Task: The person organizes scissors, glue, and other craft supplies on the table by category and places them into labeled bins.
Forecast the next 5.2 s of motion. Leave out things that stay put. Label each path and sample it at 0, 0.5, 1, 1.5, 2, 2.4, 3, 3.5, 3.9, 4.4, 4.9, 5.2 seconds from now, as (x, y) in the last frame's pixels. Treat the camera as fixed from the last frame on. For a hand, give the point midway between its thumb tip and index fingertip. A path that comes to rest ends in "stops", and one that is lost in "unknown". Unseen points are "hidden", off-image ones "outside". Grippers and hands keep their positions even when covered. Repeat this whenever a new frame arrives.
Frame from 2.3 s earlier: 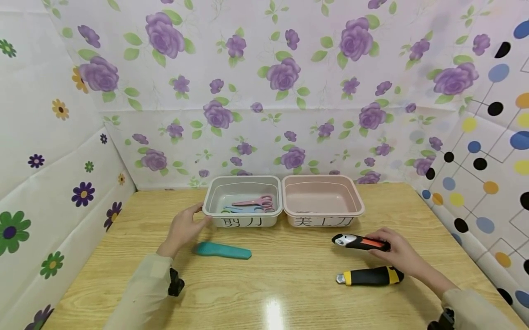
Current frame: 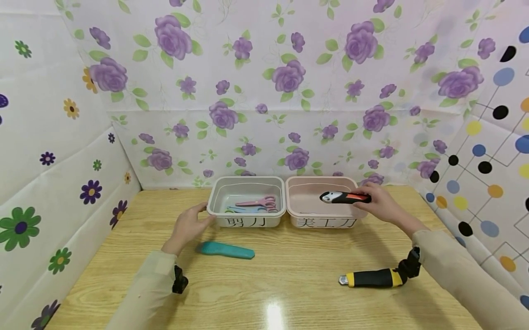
black and orange utility knife: (345, 197) (339, 199) (331, 200) (326, 203) (325, 205) stops
right hand: (346, 198) (340, 199) (332, 200) (327, 203) (325, 204) (323, 205) (321, 205) (321, 205) (322, 199) (323, 198) (327, 203) (334, 210)

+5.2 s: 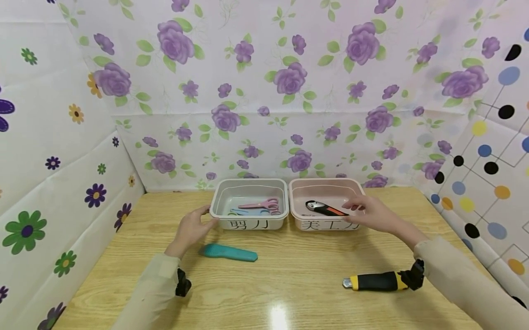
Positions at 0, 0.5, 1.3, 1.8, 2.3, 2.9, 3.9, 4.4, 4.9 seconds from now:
black and yellow utility knife: (379, 281) (379, 281) (379, 281) (378, 281) (377, 280) (375, 271) (369, 248) (360, 232) (356, 218)
right hand: (337, 212) (354, 234) (385, 268) (385, 276) (385, 277) (384, 268) (374, 245) (365, 229) (361, 215)

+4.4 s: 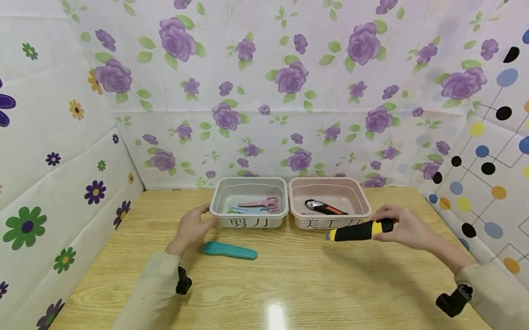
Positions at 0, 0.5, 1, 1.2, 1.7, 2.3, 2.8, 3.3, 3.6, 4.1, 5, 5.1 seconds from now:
black and yellow utility knife: (360, 231) (356, 217) (352, 204) (350, 201) (344, 202) (335, 203) (331, 204) (330, 204) (330, 204) (327, 208) stops
right hand: (365, 228) (361, 214) (358, 201) (356, 199) (347, 199) (337, 200) (332, 200) (334, 199) (334, 201) (334, 200) (329, 197) (327, 198)

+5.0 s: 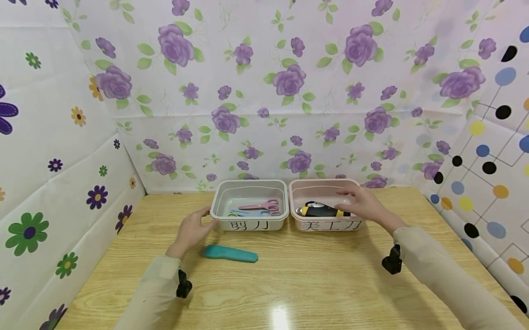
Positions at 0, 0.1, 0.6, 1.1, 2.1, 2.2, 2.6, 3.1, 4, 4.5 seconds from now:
teal utility knife: (228, 253) (228, 253) (228, 253) (228, 253) (228, 253) (228, 253) (228, 253) (228, 252) (232, 251) (241, 252)
right hand: (329, 198) (326, 199) (310, 206) (284, 224) (243, 251) (241, 250) (235, 250) (232, 253) (237, 248) (246, 248)

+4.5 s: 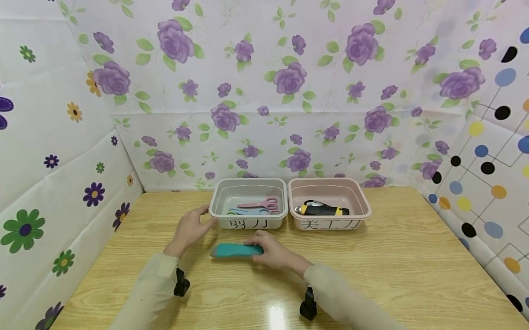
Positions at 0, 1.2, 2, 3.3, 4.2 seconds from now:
teal utility knife: (240, 250) (275, 239) (304, 222) (335, 201) (327, 202)
right hand: (245, 247) (279, 237) (305, 222) (336, 202) (329, 200)

